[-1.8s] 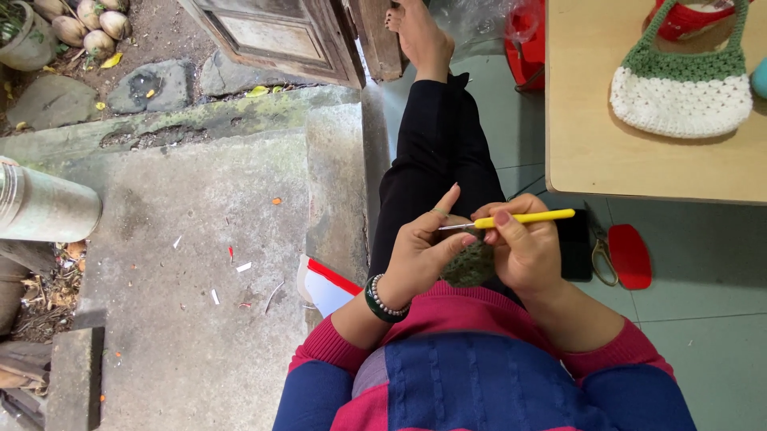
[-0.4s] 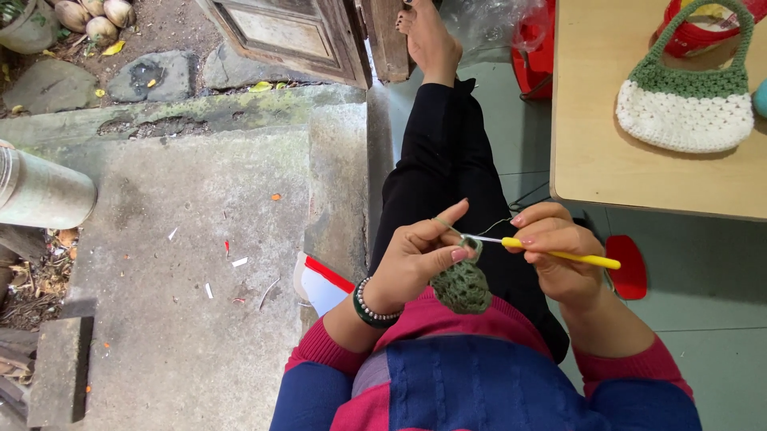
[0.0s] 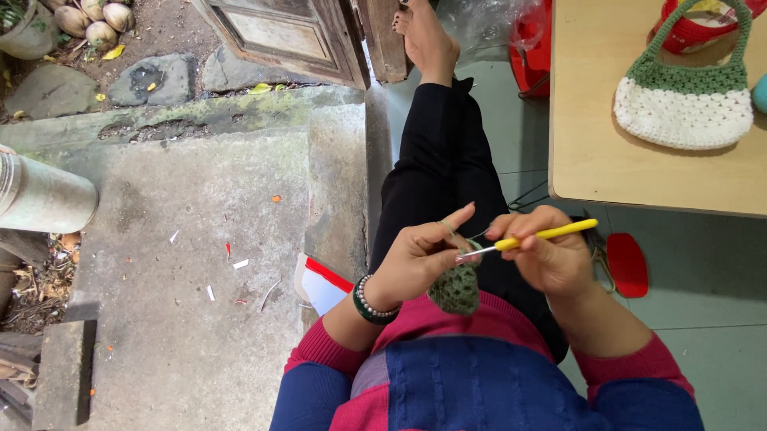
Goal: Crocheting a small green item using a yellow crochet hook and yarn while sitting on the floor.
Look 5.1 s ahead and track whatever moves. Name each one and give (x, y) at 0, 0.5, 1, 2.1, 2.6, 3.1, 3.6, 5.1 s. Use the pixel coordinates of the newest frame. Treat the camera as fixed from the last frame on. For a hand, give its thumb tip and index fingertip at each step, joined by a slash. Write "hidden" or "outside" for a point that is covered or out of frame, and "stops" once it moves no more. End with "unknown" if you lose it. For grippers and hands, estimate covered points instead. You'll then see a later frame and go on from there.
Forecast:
yellow crochet hook: (529, 238) (509, 206) (521, 255) (525, 263) (503, 213) (492, 221) (500, 215) (504, 219)
small green crochet piece: (455, 285) (454, 263) (474, 267) (461, 260) (467, 250) (457, 252) (455, 257) (462, 252)
left hand: (468, 257)/(472, 208) (460, 253)/(453, 191) (476, 257)/(472, 196) (450, 249)/(465, 206) (462, 228)/(467, 181) (470, 233)/(459, 174) (467, 235)/(454, 173) (465, 228)/(460, 174)
right hand: (527, 240)/(517, 237) (512, 196)/(506, 194) (503, 249)/(510, 247) (497, 268)/(491, 255) (509, 203)/(498, 206) (495, 211)/(487, 213) (499, 204)/(490, 202) (508, 215)/(496, 213)

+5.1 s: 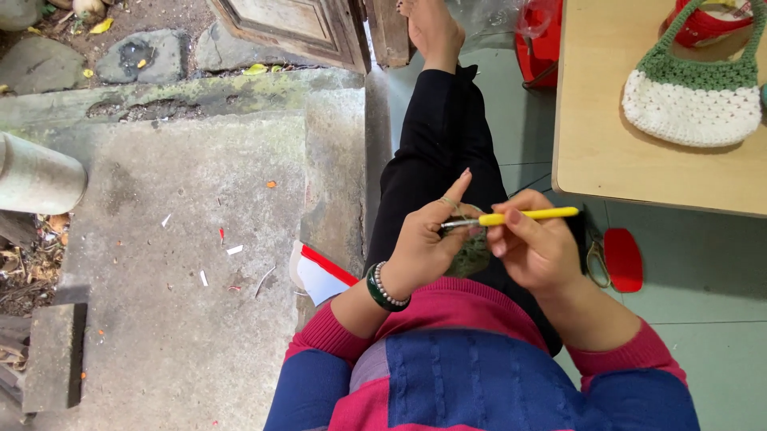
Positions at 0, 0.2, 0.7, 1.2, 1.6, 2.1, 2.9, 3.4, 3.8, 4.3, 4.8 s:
yellow crochet hook: (511, 218) (505, 209) (500, 210) (518, 221) (535, 232) (557, 236) (540, 219) (550, 222) (493, 267) (547, 271) (516, 217)
small green crochet piece: (467, 251) (458, 248) (452, 206) (464, 228) (459, 259) (447, 273) (462, 266) (465, 282) (465, 280) (460, 273) (473, 258)
left hand: (470, 227)/(467, 171) (475, 230)/(463, 169) (467, 205)/(422, 170) (467, 224)/(438, 168) (466, 233)/(451, 175) (460, 257)/(468, 256) (467, 250)/(462, 188) (470, 260)/(473, 200) (472, 257)/(474, 196) (464, 256)/(481, 206) (471, 236)/(475, 183)
right hand: (515, 214)/(503, 211) (509, 202)/(499, 200) (504, 201)/(495, 199) (519, 224)/(515, 212) (524, 236)/(522, 229) (547, 244)/(541, 234) (528, 209)/(528, 217) (542, 219)/(540, 214) (478, 248)/(471, 257) (519, 283)/(509, 263) (521, 206)/(509, 208)

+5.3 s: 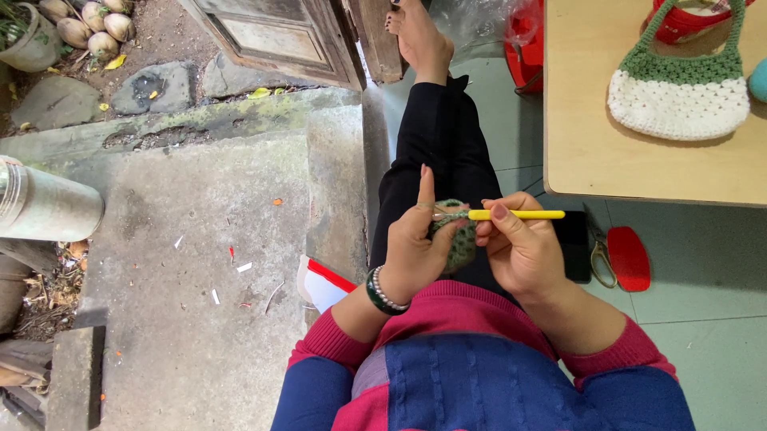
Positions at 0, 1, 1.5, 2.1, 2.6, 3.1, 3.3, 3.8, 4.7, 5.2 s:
yellow crochet hook: (501, 214) (540, 239) (524, 224) (500, 216) (498, 211) (486, 214) (488, 217) (522, 240) (506, 220) (503, 257)
small green crochet piece: (454, 236) (446, 260) (457, 258) (457, 258) (457, 251) (451, 235) (453, 237) (451, 262) (460, 264) (457, 272)
left hand: (458, 220)/(425, 168) (455, 245)/(461, 234) (467, 244)/(467, 185) (473, 233)/(448, 168) (463, 227)/(440, 167) (452, 210)/(412, 171) (457, 214)/(404, 168) (454, 234)/(418, 171) (474, 245)/(456, 182) (460, 253)/(460, 199)
right hand: (502, 205)/(493, 201) (522, 244)/(517, 233) (521, 221)/(512, 219) (499, 207)/(493, 206) (496, 201)/(489, 200) (488, 205)/(482, 205) (499, 213)/(490, 204) (504, 247)/(506, 239) (498, 213)/(496, 214) (484, 263)/(486, 259)

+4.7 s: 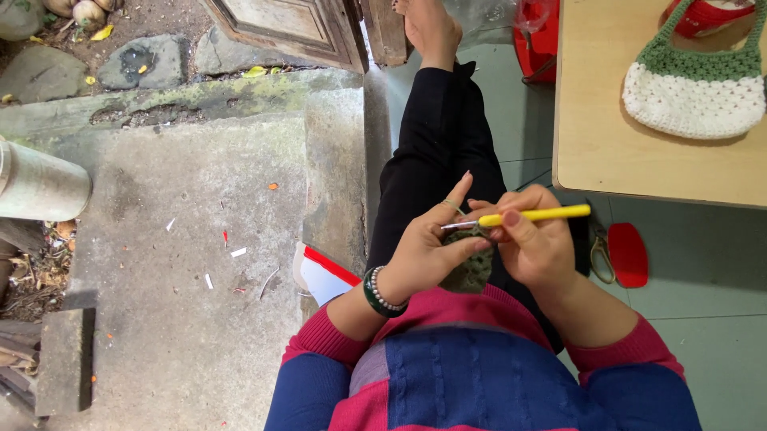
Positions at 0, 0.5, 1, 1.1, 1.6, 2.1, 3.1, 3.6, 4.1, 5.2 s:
yellow crochet hook: (518, 218) (512, 256) (542, 224) (507, 256) (518, 264) (512, 215) (497, 211) (528, 239) (548, 238) (514, 220)
small green crochet piece: (467, 261) (465, 270) (457, 264) (462, 255) (466, 260) (467, 249) (456, 225) (450, 259) (445, 255) (460, 231)
left hand: (482, 242)/(466, 177) (468, 251)/(469, 195) (460, 243)/(475, 195) (461, 240)/(467, 188) (462, 247)/(474, 191) (460, 228)/(478, 190) (461, 212)/(428, 163) (459, 234)/(447, 177) (455, 232)/(465, 182) (465, 224)/(439, 171)
right hand: (510, 211)/(508, 212) (492, 261)/(495, 257) (505, 228)/(507, 220) (483, 260)/(487, 253) (491, 273)/(488, 259) (520, 205)/(504, 208) (506, 208)/(494, 196) (512, 246)/(511, 232) (528, 242)/(520, 233) (520, 218)/(509, 205)

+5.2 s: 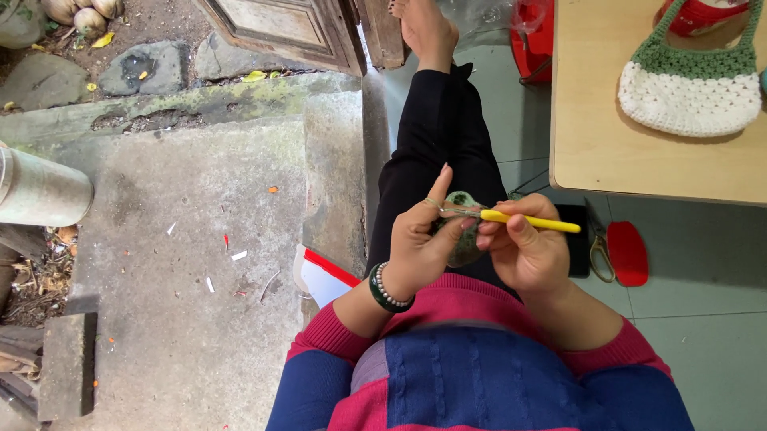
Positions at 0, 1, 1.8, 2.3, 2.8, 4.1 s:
yellow crochet hook: (514, 219) (521, 229) (507, 210) (527, 222) (555, 239) (528, 199)
small green crochet piece: (460, 230) (469, 261) (470, 225) (466, 241) (456, 259) (468, 247)
left hand: (465, 223)/(439, 170) (480, 239)/(476, 181) (475, 205)/(456, 178) (465, 221)/(438, 170) (467, 234)/(468, 187) (469, 236)/(449, 166)
right hand: (520, 217)/(508, 204) (515, 227)/(503, 226) (513, 201)/(501, 199) (524, 220)/(513, 213) (535, 247)/(529, 236) (527, 188)/(515, 191)

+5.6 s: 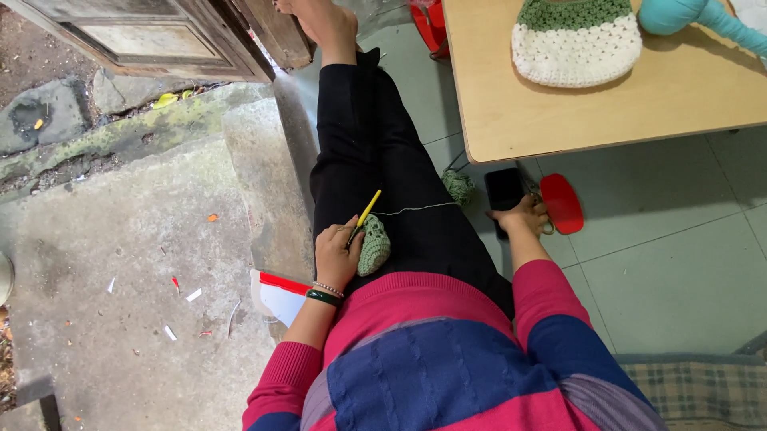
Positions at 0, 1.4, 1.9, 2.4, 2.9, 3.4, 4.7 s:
right hand: (494, 212)/(528, 199) (501, 233)/(537, 214) (499, 239)/(539, 221) (492, 247)/(523, 225) (493, 250)/(525, 229) (493, 250)/(527, 229) (491, 240)/(534, 223)

